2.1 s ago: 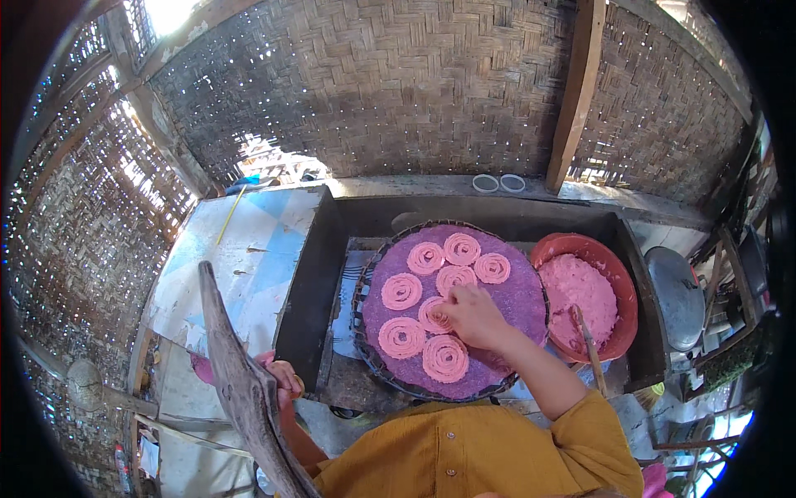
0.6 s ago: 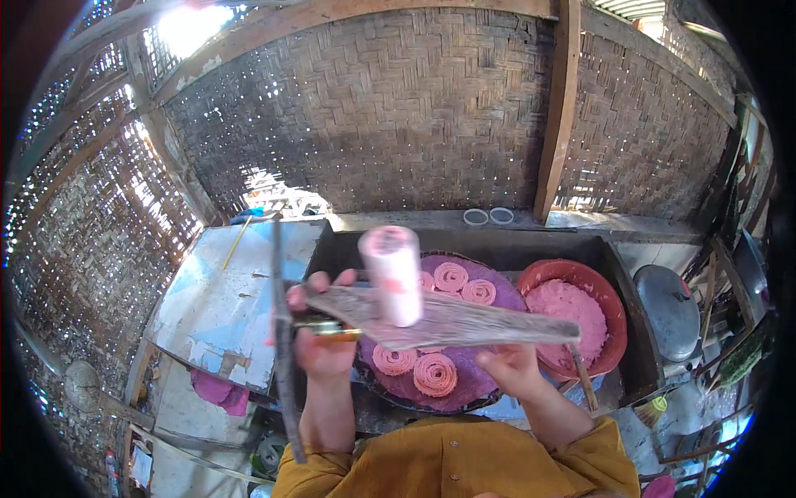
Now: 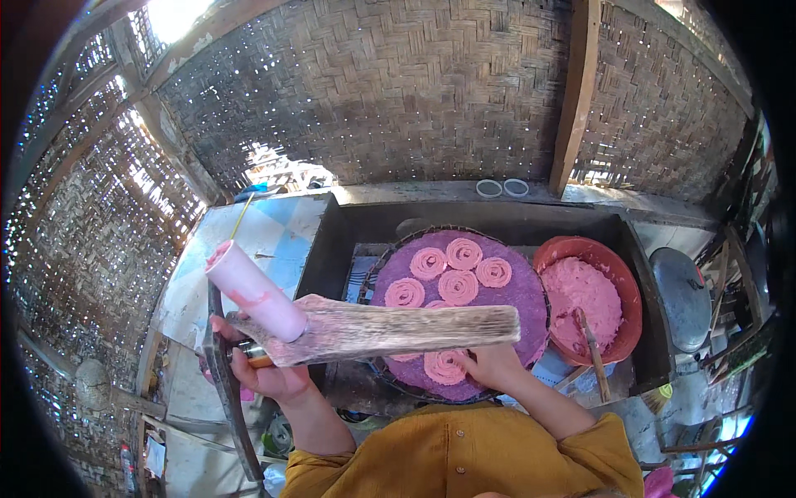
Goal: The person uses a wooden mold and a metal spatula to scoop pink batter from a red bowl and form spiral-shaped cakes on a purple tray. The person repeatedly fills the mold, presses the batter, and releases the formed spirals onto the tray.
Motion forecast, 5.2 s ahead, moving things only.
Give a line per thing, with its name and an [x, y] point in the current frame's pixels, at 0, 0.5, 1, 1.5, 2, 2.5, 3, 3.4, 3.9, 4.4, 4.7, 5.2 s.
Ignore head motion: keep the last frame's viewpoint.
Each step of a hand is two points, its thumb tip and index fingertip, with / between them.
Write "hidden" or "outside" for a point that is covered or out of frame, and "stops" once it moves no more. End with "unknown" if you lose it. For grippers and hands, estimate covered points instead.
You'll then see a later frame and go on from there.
wooden press handle with white plunger: [311, 331] [320, 329] [474, 318] [585, 330] [546, 331] [497, 337] [425, 351] [434, 357] [511, 354] [578, 350] [585, 337] [590, 338]
wooden mold with brass barrel: [224, 359] [226, 357] [351, 258] [567, 231] [448, 246] [389, 261] [306, 298] [314, 299] [402, 288] [585, 301] [580, 313] [585, 313]
metal spatula with wooden handle: [592, 351] [592, 351] [592, 351] [592, 351] [592, 351] [595, 348] [627, 316] [587, 335] [592, 356] [683, 306] [685, 313] [683, 294]
pink spiral cake: [445, 365] [467, 358] hidden hidden hidden hidden hidden hidden hidden hidden hidden hidden
left hand: [230, 350]/[214, 319] [239, 349]/[218, 308] [400, 273]/[395, 217] [594, 274]/[604, 229] [504, 265]/[496, 216] [416, 304]/[434, 227] [338, 324]/[334, 250] [323, 315]/[349, 255] [463, 324]/[438, 249] [594, 320]/[597, 287] [594, 321]/[599, 289] [595, 316]/[593, 297]
right hand: [458, 360]/[464, 346] [479, 352]/[482, 341] [593, 272]/[598, 261] [618, 236]/[621, 218] [602, 326]/[601, 322] [585, 354]/[592, 349] [611, 321]/[612, 320] [576, 339]/[580, 337] [583, 357]/[586, 357] [674, 322]/[660, 322] [676, 326]/[667, 310] [628, 316]/[630, 306]

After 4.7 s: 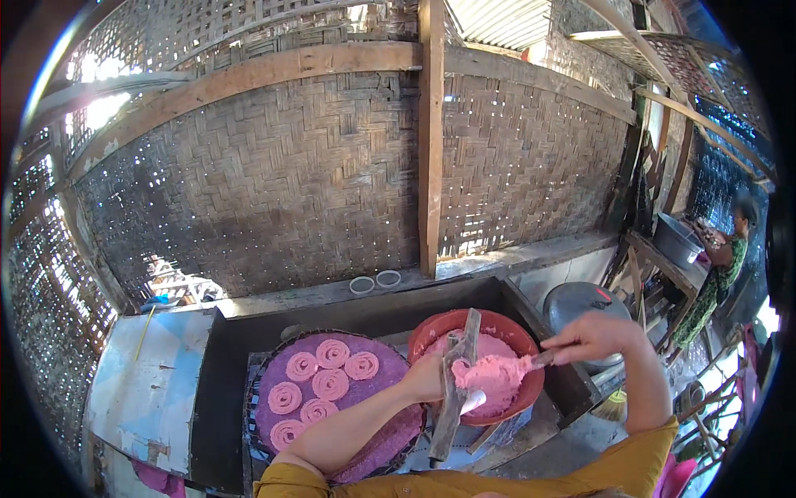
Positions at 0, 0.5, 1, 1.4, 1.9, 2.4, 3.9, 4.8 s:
wooden press handle with white plunger: [465, 403] [475, 401] [469, 394] [464, 398] [435, 423] [446, 411] [461, 401] [450, 410]
wooden mold with brass barrel: [453, 383] [461, 381] [453, 377] [449, 379] [451, 382] [423, 360] [436, 355] [425, 347]
metal spatula with wooden handle: [537, 361] [524, 346] [526, 329] [525, 339] [527, 355] [504, 368] [526, 339] [491, 393]
left hand: [469, 387]/[468, 356] [471, 381]/[468, 364] [469, 374]/[467, 352] [464, 379]/[461, 359] [461, 385]/[455, 365] [439, 355]/[444, 349] [451, 362]/[454, 350] [439, 356]/[438, 347]
right hand: [557, 364]/[545, 353] [493, 375]/[494, 366] [543, 341]/[546, 321] [534, 350]/[539, 339] [499, 374]/[501, 366] [506, 376]/[514, 357] [529, 351]/[537, 342] [498, 391]/[510, 378]

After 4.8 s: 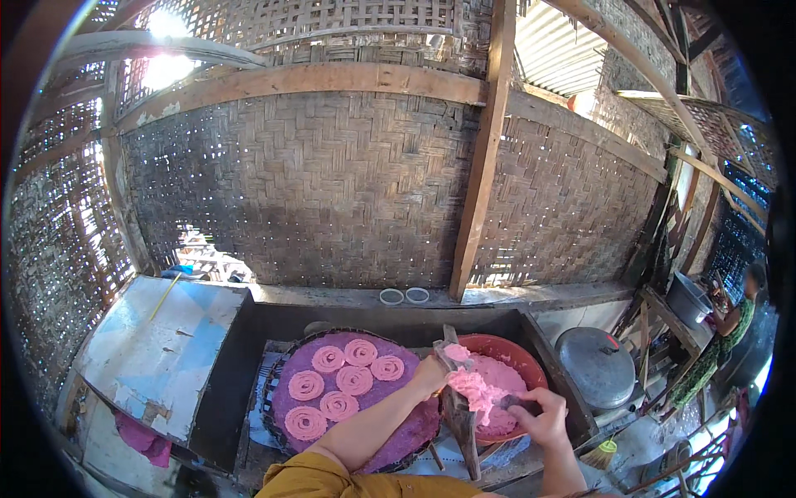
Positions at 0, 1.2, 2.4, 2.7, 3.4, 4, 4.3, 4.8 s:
wooden press handle with white plunger: [461, 423] [454, 393] [364, 397] [417, 388] [392, 397] [371, 407] [367, 401] [362, 404]
wooden mold with brass barrel: [450, 361] [336, 406] [349, 408] [364, 413] [361, 417] [346, 419] [343, 416] [338, 417]
metal spatula with wooden handle: [512, 403] hidden [508, 424] stops
left hand: [461, 371]/[461, 363] [351, 427]/[357, 384] [372, 439]/[371, 398] [302, 396]/[324, 307] [295, 328]/[335, 314] [271, 337]/[310, 316] [256, 331]/[298, 306] [241, 326]/[281, 301]
right hand: [514, 406]/[526, 396] [459, 430]/[429, 392] [381, 469]/[385, 396] [451, 467]/[391, 455] [436, 425]/[411, 439] [431, 450]/[416, 449] [433, 455]/[426, 445] [438, 465]/[428, 440]

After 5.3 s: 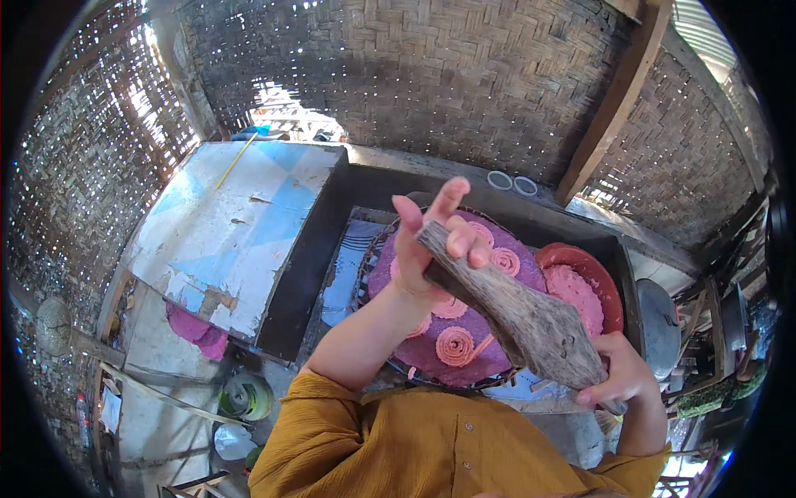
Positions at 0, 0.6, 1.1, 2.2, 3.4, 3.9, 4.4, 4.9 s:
wooden press handle with white plunger: [537, 330] [506, 349] [502, 347] [550, 331] [523, 287] [537, 288] [551, 287] [532, 292]
wooden mold with brass barrel: [507, 341] [475, 362] [467, 353] [521, 334] [506, 302] [519, 306] [528, 304] [512, 310]
left hand: [382, 201]/[466, 177] [339, 218]/[428, 198] [451, 308]/[459, 317] [467, 348]/[473, 343] [441, 189]/[477, 187] [443, 182]/[481, 179] [452, 170]/[491, 172] [430, 170]/[472, 174]
right hand: [577, 403]/[567, 362] [549, 418]/[531, 378] [546, 422]/[526, 394] [570, 405]/[554, 376] [548, 309]/[535, 335] [565, 317]/[557, 338] [579, 326]/[572, 337] [567, 336]/[563, 350]

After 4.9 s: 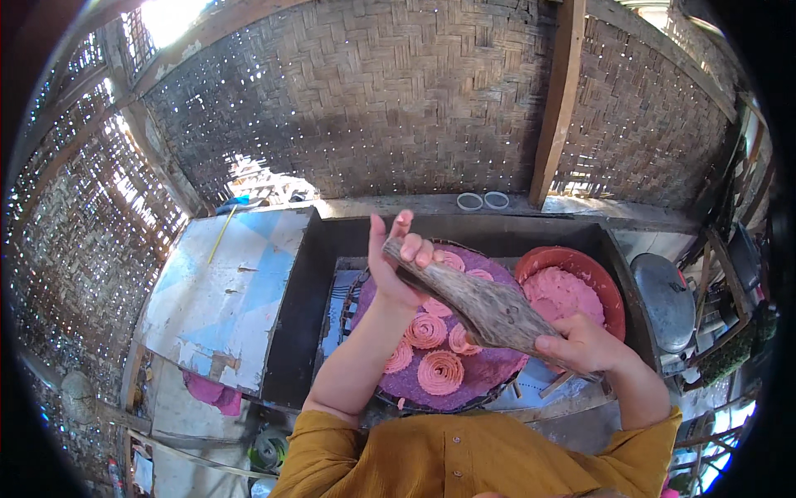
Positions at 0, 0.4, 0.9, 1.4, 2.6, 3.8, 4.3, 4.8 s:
wooden press handle with white plunger: [491, 311] [518, 305] [504, 294] [516, 275] [267, 386] [243, 378] [250, 374] [448, 327]
wooden mold with brass barrel: [474, 332] [498, 322] [489, 312] [497, 289] [285, 380] [269, 369] [276, 368] [422, 332]
left hand: [374, 220]/[407, 216] [410, 207]/[444, 202] [496, 288]/[493, 299] [476, 294]/[466, 313] [271, 357]/[285, 337] [249, 374]/[279, 347] [254, 376]/[290, 347] [430, 345]/[422, 323]
right hand: [540, 344]/[545, 357] [557, 344]/[559, 338] [536, 330]/[542, 337] [539, 315]/[539, 323] [411, 412]/[398, 401] [533, 333]/[530, 334] [487, 397]/[479, 391] [520, 384]/[491, 385]

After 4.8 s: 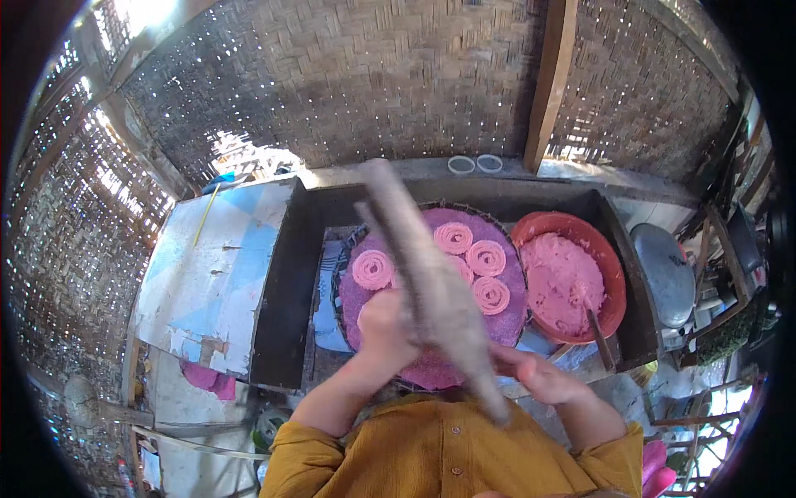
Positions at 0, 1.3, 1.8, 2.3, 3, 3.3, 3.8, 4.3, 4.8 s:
wooden press handle with white plunger: [438, 299] [508, 312] [526, 320] [508, 316] [538, 316] [517, 305] [510, 285] [489, 284] [507, 282]
wooden mold with brass barrel: [410, 305] [491, 329] [508, 341] [486, 333] [516, 327] [499, 322] [495, 303] [472, 300] [487, 297]
left hand: [420, 319]/[410, 295] [397, 210]/[440, 198] [401, 204]/[449, 200] [372, 192]/[419, 194] [432, 183]/[471, 199] [412, 170]/[455, 181] [475, 261]/[489, 263] [447, 287]/[457, 295] [447, 335]/[452, 331]
right hand: [518, 360]/[486, 361] [552, 336]/[549, 357] [571, 354]/[570, 361] [556, 351]/[563, 360] [569, 359]/[583, 362] [543, 345]/[560, 349] [537, 331]/[551, 336] [517, 332]/[527, 333] [529, 330]/[537, 334]

